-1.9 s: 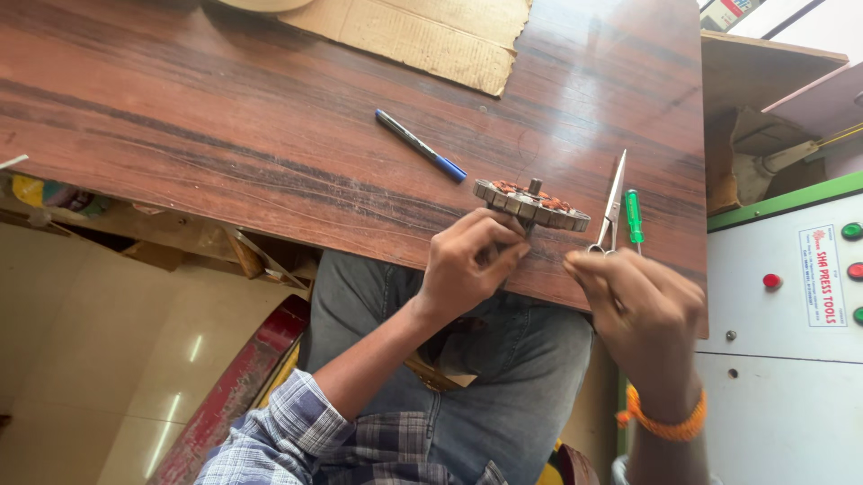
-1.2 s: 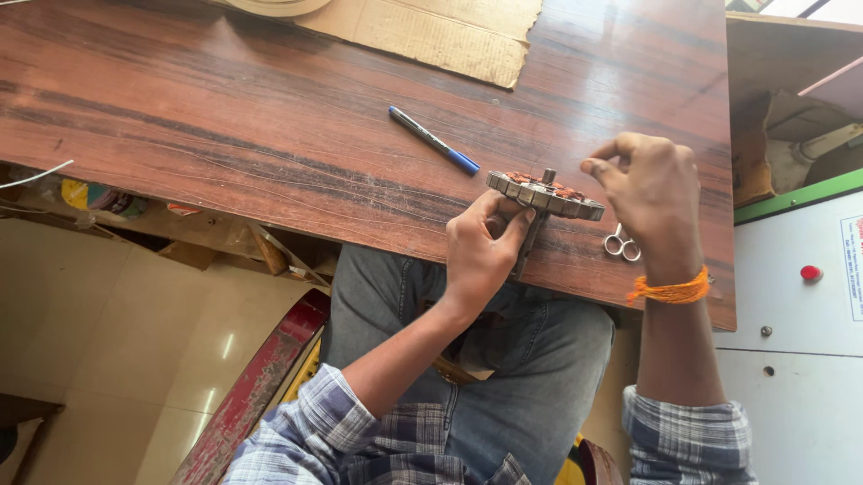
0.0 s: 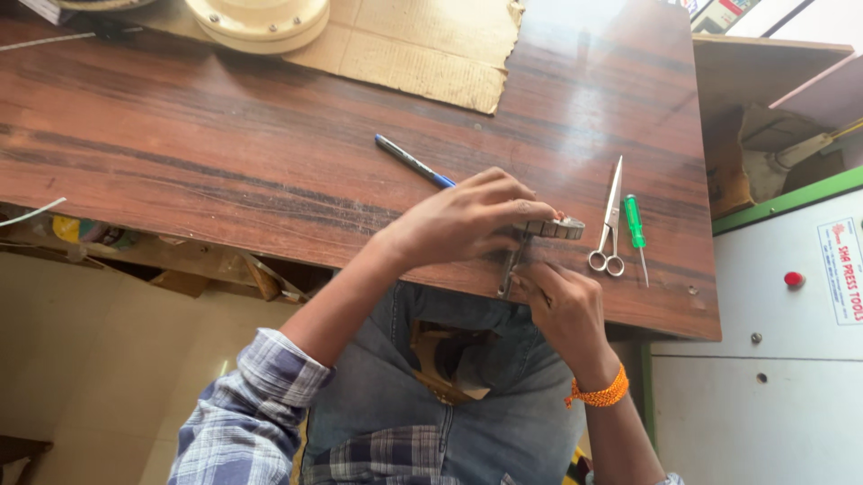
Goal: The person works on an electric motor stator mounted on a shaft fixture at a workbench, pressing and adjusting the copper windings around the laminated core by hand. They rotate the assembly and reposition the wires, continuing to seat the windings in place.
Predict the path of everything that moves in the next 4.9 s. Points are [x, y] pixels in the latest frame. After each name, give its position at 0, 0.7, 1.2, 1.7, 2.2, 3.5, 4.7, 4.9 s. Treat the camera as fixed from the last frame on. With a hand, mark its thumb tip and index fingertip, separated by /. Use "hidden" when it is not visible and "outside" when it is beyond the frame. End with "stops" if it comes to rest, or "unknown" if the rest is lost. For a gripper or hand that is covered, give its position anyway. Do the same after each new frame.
motor stator with copper windings on shaft: [539, 225] [536, 175] [519, 154] [512, 163] [504, 171] [499, 163] [517, 160] [519, 159]
left hand: [512, 248]/[550, 210] [506, 192]/[537, 143] [488, 203]/[482, 144] [479, 171]/[478, 154] [469, 171]/[477, 149] [479, 218]/[495, 201] [508, 179]/[507, 189] [512, 168]/[508, 174]
right hand: [523, 275]/[520, 269] [525, 246]/[523, 239] [493, 261]/[494, 253] [493, 272]/[491, 265] [486, 272]/[483, 269] [500, 242]/[502, 228] [535, 127]/[536, 124] [547, 120]/[553, 115]

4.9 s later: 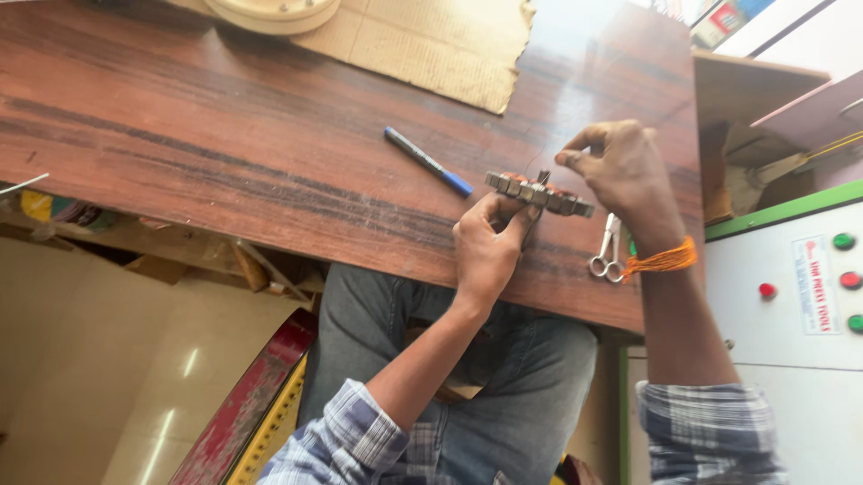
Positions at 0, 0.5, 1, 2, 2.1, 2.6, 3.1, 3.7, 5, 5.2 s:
thin copper wire strand: [547, 160] [587, 175] [587, 200] [563, 209] [558, 216] [552, 228] hidden hidden hidden hidden
left hand: [531, 205]/[526, 209] [528, 213]/[573, 171] [532, 207]/[562, 183] [522, 215]/[552, 184] [524, 213]/[553, 183] [526, 211]/[551, 183] [518, 228]/[567, 197] [529, 232]/[526, 225] [528, 214]/[565, 160] [530, 213]/[561, 160]
right hand: [563, 156]/[568, 151] [599, 169]/[605, 168] [602, 210]/[598, 215] [578, 222]/[579, 221] [568, 229]/[570, 225] [559, 239]/[559, 236] [532, 256]/[532, 249] [558, 219]/[566, 216] [571, 232]/[572, 231] [543, 253]/[542, 243]

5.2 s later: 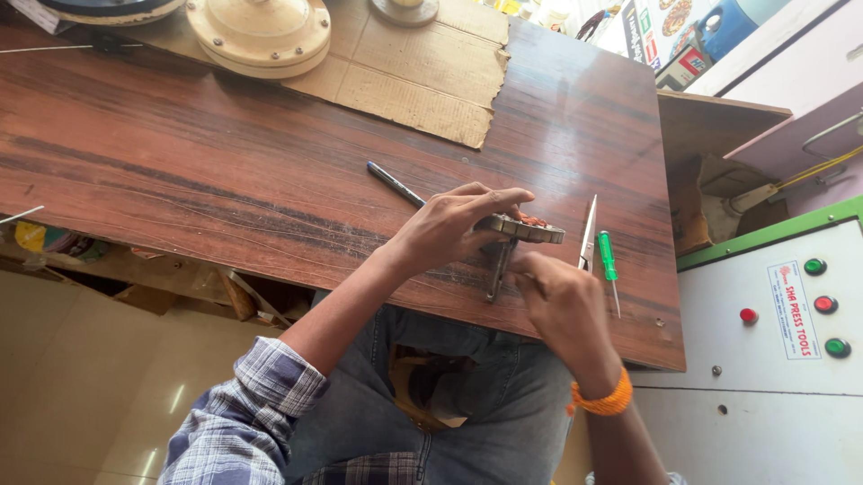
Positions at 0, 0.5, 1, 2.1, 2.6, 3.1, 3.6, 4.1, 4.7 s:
thin copper wire strand: hidden hidden hidden hidden hidden hidden hidden [538, 194] [557, 220]
left hand: [502, 236]/[527, 186] [501, 264]/[499, 261] [500, 241]/[498, 246] [514, 242]/[547, 204] [506, 242]/[530, 213] [503, 251]/[543, 242] [506, 256]/[500, 253] [508, 235]/[503, 236] [510, 241]/[535, 206]
right hand: [515, 273]/[513, 264] [537, 283]/[539, 275] [513, 197]/[518, 194] [584, 201]/[588, 203] [534, 273]/[535, 269] [512, 294]/[510, 289] [526, 234]/[539, 234] [548, 184]/[554, 178] [576, 219]/[578, 217]

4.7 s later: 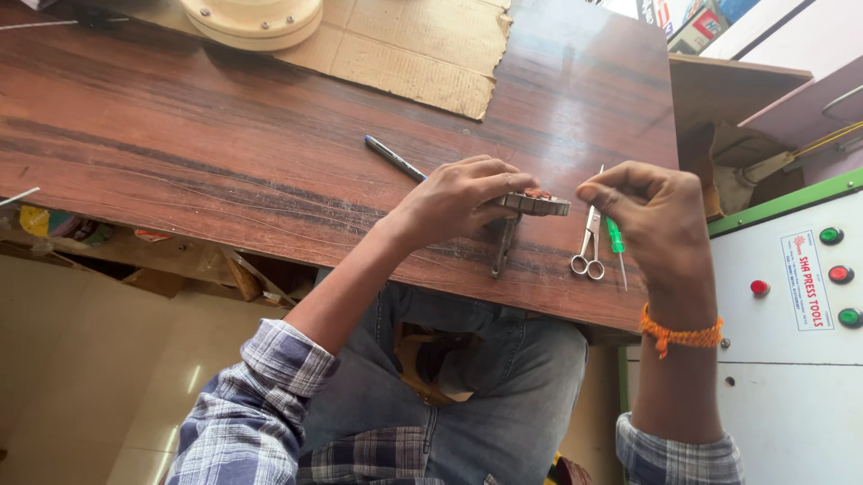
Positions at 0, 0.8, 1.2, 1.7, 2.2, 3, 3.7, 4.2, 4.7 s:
motor stator with copper windings on shaft: [523, 202] [520, 200] [507, 193] [516, 198] [523, 204] [518, 206] [515, 202] [506, 197] [513, 201]
thin copper wire strand: [562, 191] hidden hidden [525, 172] [574, 176] hidden hidden hidden [508, 170]
left hand: [514, 215]/[540, 177] [493, 245]/[500, 237] [509, 226]/[505, 228] [507, 212]/[506, 216] [510, 219]/[550, 157] [505, 210]/[531, 190] [480, 245]/[496, 241] [495, 223]/[489, 229] [507, 234]/[503, 238]
right hand: [582, 189]/[585, 187] [524, 267]/[523, 259] [529, 206]/[539, 206] [537, 165]/[544, 158] [595, 166]/[598, 168] [514, 244]/[518, 238] [512, 286]/[516, 279] [515, 172]/[522, 171] [523, 161]/[529, 160]

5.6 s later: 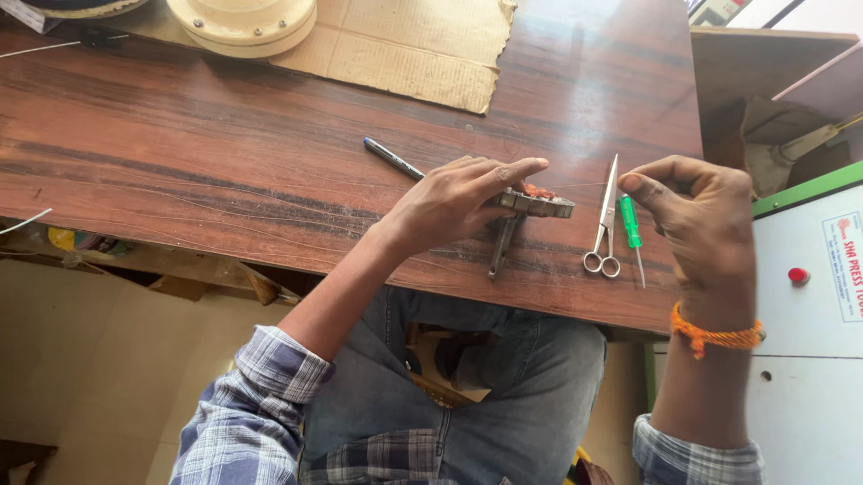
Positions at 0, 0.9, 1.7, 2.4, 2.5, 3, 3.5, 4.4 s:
motor stator with copper windings on shaft: [527, 202] [525, 201] [513, 192] [522, 197] [524, 197] [530, 202] [528, 201] [522, 201]
thin copper wire strand: [588, 185] hidden hidden [528, 161] [539, 162] [596, 178] hidden hidden
left hand: [510, 215]/[540, 157] [502, 217]/[557, 201] [506, 215]/[504, 221] [515, 212]/[516, 213] [516, 210]/[515, 219] [519, 214]/[554, 158] [520, 211]/[536, 183] [496, 239]/[513, 170]
right hand: [619, 177]/[623, 175] [510, 278]/[514, 273] [525, 160]/[530, 160] [544, 155]/[550, 149] [558, 148]/[563, 145] [625, 168]/[627, 166] [527, 276]/[528, 269] [502, 288]/[498, 281]

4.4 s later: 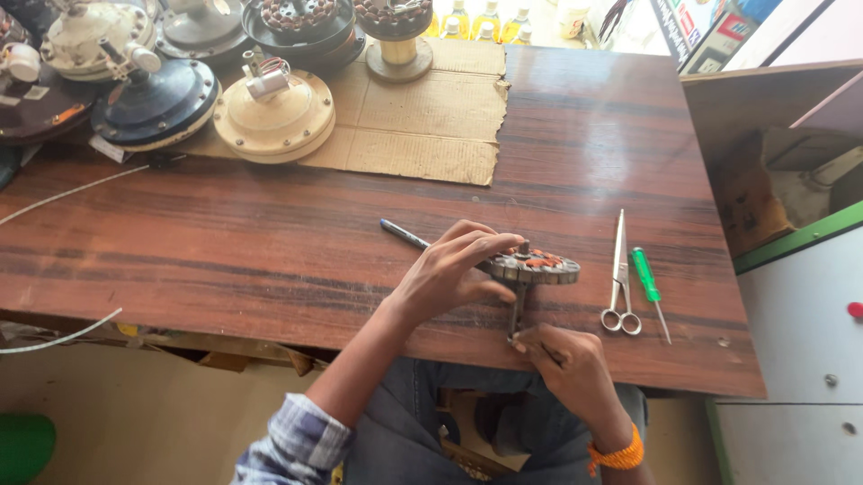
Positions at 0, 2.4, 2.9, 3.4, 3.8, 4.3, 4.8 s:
thin copper wire strand: hidden hidden hidden hidden [531, 251] [530, 253] [543, 235]
right hand: [526, 346]/[522, 340] [534, 358]/[533, 344] [536, 364]/[541, 358] [593, 350]/[592, 341] [541, 245]/[548, 241] [541, 247]/[543, 242] [555, 219]/[562, 216]

